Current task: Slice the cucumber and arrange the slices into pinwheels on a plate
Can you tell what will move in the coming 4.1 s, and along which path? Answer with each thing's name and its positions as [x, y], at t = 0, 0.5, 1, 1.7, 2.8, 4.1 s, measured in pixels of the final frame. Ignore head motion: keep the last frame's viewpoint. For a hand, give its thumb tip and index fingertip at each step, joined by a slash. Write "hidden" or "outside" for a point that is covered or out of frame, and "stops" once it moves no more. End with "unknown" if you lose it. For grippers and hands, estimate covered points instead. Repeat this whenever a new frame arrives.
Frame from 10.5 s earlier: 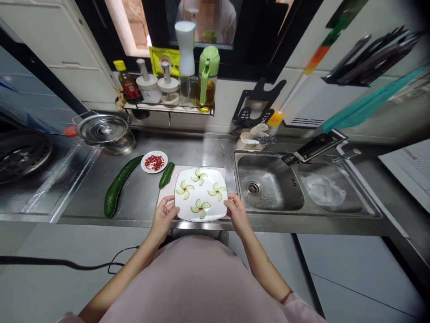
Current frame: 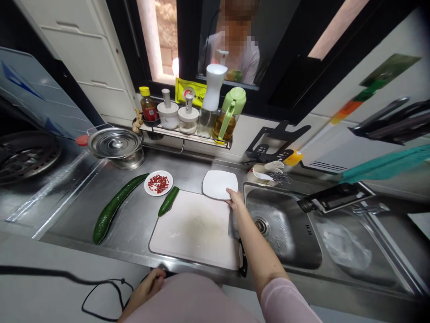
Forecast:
short cut cucumber: [168, 201] [168, 201] [171, 201] [172, 200] [172, 198] [189, 226]
right hand: [226, 189]/[229, 186] [224, 188]/[227, 185] [224, 189]/[230, 190] [223, 190]/[232, 191] [239, 244]/[244, 240] [234, 246]/[236, 246]

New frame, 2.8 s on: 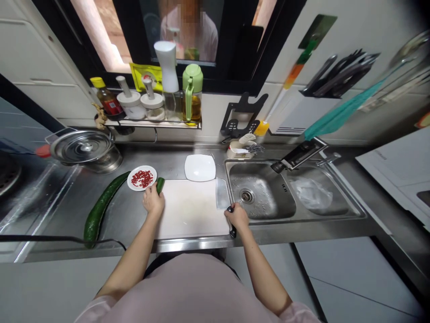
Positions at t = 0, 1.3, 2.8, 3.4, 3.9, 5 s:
short cut cucumber: [159, 188] [180, 209] stops
black-handled kitchen knife: [224, 201] [223, 205] [194, 205] [194, 205] [196, 209] [196, 211]
left hand: [160, 193]/[156, 183] [180, 214]/[184, 203] [184, 209]/[188, 202] stops
right hand: [227, 212]/[231, 208] [222, 214]/[225, 214] [202, 214]/[201, 213] [201, 215]/[200, 214] [203, 220]/[202, 219] [203, 222]/[201, 220]

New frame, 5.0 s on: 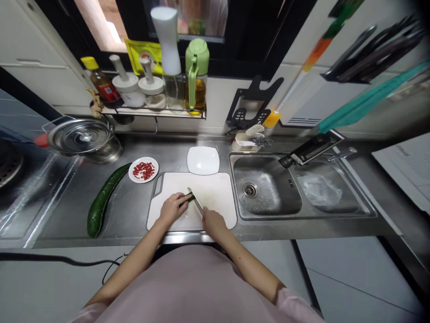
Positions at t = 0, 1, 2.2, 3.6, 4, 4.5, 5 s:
black-handled kitchen knife: [198, 205] [197, 203] [198, 204] [194, 201] [193, 199] [201, 198] [208, 204]
left hand: [186, 202]/[192, 196] [186, 201]/[191, 196] [186, 201]/[190, 196] [186, 201]/[190, 196] [186, 201]/[190, 196] [182, 195]/[180, 184] [197, 205]/[198, 200]
right hand: [206, 217]/[204, 214] [204, 214]/[202, 211] [206, 216]/[204, 214] [201, 210]/[199, 208] [200, 209]/[198, 207] [210, 207]/[207, 205] [214, 210]/[212, 205]

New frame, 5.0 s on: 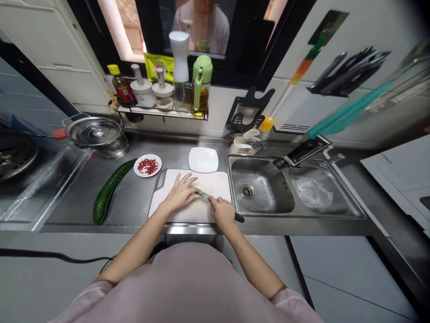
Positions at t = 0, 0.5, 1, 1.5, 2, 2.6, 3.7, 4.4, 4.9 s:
black-handled kitchen knife: [207, 196] [208, 198] [210, 203] [220, 207] [221, 205] [208, 200] [211, 199] [204, 194] [196, 194]
round cucumber slice: hidden hidden [205, 182] [222, 177] stops
round cucumber slice: hidden hidden [210, 195] [210, 195] [218, 195] [191, 182] [175, 174] stops
left hand: [198, 195]/[198, 192] [196, 199]/[197, 198] [204, 181]/[205, 181] [220, 176]/[222, 177] [217, 193]/[217, 189] [189, 182]/[189, 180] [172, 173]/[173, 172] [187, 195]/[189, 191] [187, 195]/[191, 190]
right hand: [213, 202]/[211, 198] [213, 203]/[211, 195] [218, 208]/[215, 200] [226, 215]/[225, 206] [228, 210]/[226, 202] [218, 206]/[215, 198] [221, 206]/[219, 200] [208, 203]/[209, 203] [202, 203]/[201, 203]

